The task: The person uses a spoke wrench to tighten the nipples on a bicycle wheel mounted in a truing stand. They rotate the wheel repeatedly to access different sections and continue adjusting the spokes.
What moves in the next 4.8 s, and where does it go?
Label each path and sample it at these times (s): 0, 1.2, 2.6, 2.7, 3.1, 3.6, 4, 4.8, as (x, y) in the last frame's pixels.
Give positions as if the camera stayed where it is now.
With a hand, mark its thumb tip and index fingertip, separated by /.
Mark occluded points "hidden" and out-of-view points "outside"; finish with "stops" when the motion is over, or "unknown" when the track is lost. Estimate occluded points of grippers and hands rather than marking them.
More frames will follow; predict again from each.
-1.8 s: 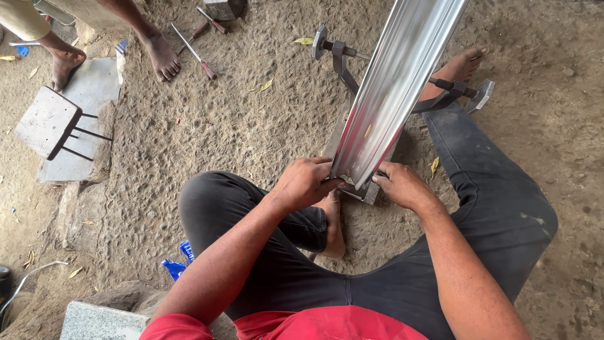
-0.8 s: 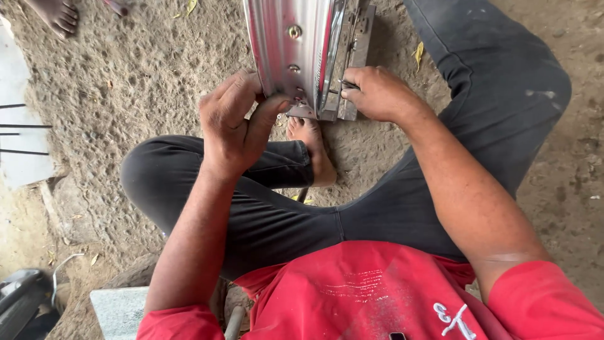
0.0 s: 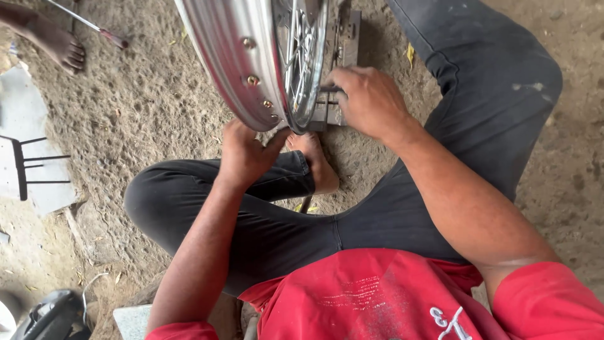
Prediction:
silver spoked wheel: (260, 57) outside outside outside outside outside outside outside
small dark spoke wrench: (330, 89) (325, 104) (327, 99) (328, 96) (318, 123) hidden hidden (363, 73)
left hand: (289, 131)/(282, 117) (292, 119)/(280, 95) (295, 119)/(287, 100) (294, 119)/(284, 98) (295, 119)/(287, 102) (286, 117)/(280, 108) (285, 118)/(282, 105) (265, 31)/outside
right hand: (333, 97)/(332, 90) (317, 103)/(314, 97) (305, 103)/(305, 98) (306, 99)/(306, 87) (317, 128)/(318, 116) (317, 104)/(328, 99) (303, 100)/(307, 83) (347, 75)/(347, 66)

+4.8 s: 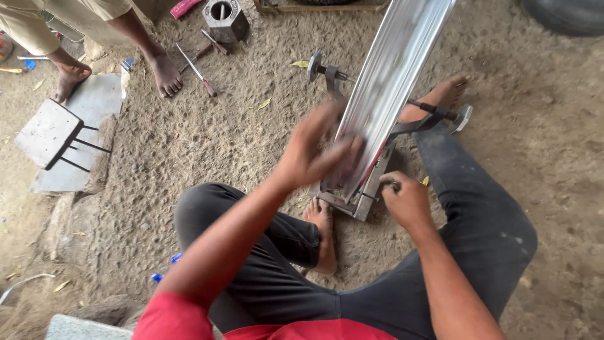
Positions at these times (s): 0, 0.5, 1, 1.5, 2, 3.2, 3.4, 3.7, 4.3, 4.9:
small dark spoke wrench: (393, 186) (375, 194) (371, 196) (371, 192) hidden (373, 194) (374, 193) (373, 194) (372, 194) (367, 198)
left hand: (359, 136)/(354, 105) (414, 38)/outside (322, 153)/(323, 146) (311, 153)/(312, 145) (317, 156)/(313, 149) (292, 123)/(286, 112) (279, 116)/(280, 111) (292, 141)/(291, 131) (308, 196)/(309, 175) (303, 199)/(306, 180)
right hand: (381, 183)/(382, 177) (361, 193)/(364, 191) (360, 196)/(368, 192) (361, 191)/(362, 189) (367, 198)/(371, 198) (366, 197)/(365, 191) (366, 198)/(365, 192) (368, 199)/(365, 191) (363, 197)/(363, 191) (361, 203)/(367, 203)

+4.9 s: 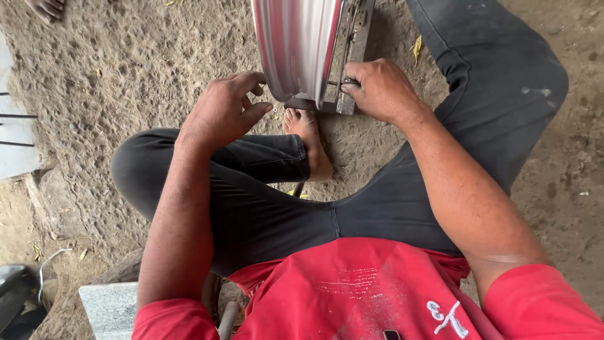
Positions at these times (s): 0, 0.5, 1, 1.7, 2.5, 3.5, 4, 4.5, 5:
left hand: (269, 108)/(266, 82) (275, 106)/(268, 80) (277, 101)/(270, 77) (296, 119)/(283, 32) (267, 54)/(265, 33) (250, 59)/(253, 50) (253, 59)/(260, 51) (248, 59)/(261, 47) (240, 59)/(253, 54)
right hand: (343, 92)/(351, 89) (343, 91)/(348, 87) (350, 83)/(350, 66) (358, 76)/(348, 59) (348, 73)/(350, 56) (354, 69)/(352, 61) (354, 65)/(352, 58) (374, 60)/(372, 51) (374, 61)/(373, 48)

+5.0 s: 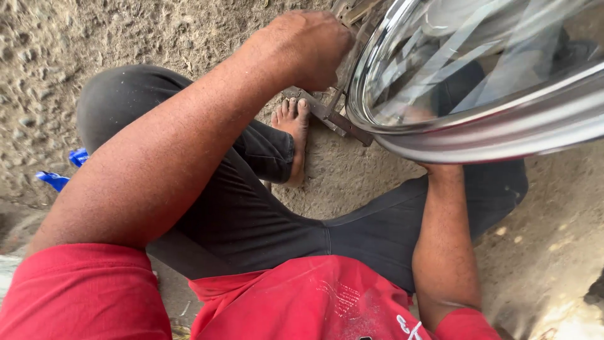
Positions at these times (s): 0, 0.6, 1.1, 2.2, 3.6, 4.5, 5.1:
silver spoked wheel: (479, 71) (479, 71) (351, 86) (365, 79) (354, 79) (349, 82) (355, 85)
left hand: (311, 62)/(321, 62) (310, 82)/(325, 54) (336, 142)/(355, 106) (387, 162)/(383, 136) (373, 154)/(374, 117) (370, 159)/(383, 119) (398, 155)/(397, 136)
right hand: (400, 117)/(402, 105) (377, 123)/(379, 105) (368, 134)/(369, 127) (365, 133)/(371, 135) stops

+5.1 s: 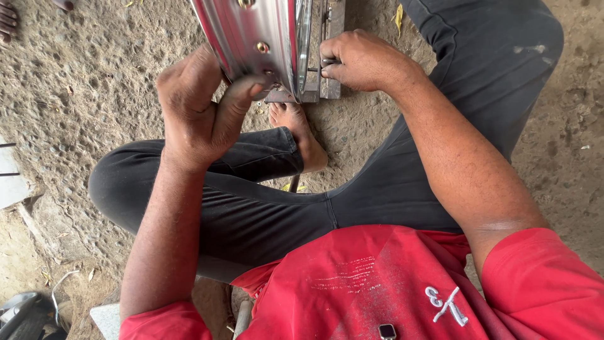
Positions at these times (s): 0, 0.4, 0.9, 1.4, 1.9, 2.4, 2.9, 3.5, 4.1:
silver spoked wheel: (255, 42) (256, 44) (237, 32) (244, 3) outside outside outside outside outside
left hand: (262, 85)/(256, 68) (277, 99)/(266, 93) (276, 100)/(270, 90) (283, 88)/(280, 70) (291, 78)/(287, 55) (291, 81)/(280, 47) (293, 76)/(290, 50) (290, 84)/(283, 54) unknown
right hand: (326, 74)/(332, 70) (326, 75)/(334, 71) (331, 56)/(328, 54) (319, 58)/(309, 48) (315, 60)/(312, 54) (309, 48)/(310, 32) (321, 42)/(334, 46) (335, 19)/(345, 21) outside

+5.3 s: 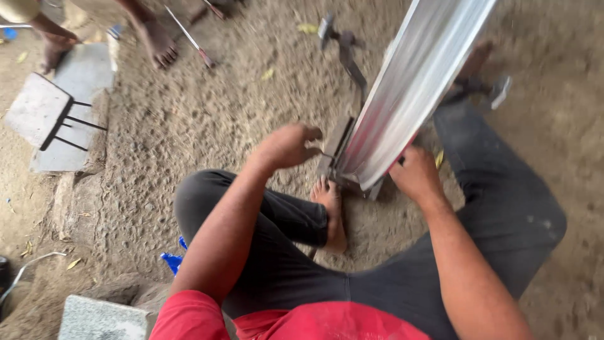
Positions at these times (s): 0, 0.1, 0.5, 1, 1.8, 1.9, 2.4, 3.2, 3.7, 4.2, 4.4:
silver spoked wheel: (415, 90) (415, 90) (415, 90) (415, 90) (415, 90) (415, 90) (379, 156) (380, 159) (382, 164) stops
left hand: (318, 152)/(320, 137) (314, 149)/(315, 134) (318, 150)/(317, 141) (317, 155)/(316, 143) (320, 156)/(319, 142) (319, 156)/(319, 142) (332, 195)/(336, 175) (349, 188)/(345, 180) (345, 179)/(337, 147) (349, 183)/(340, 151) (351, 186)/(341, 152)
right hand: (384, 156)/(391, 152) (381, 157)/(390, 152) (372, 177)/(382, 182) (372, 181)/(378, 174) (379, 181)/(382, 175) (378, 180)/(381, 175) (373, 181)/(380, 178) stops

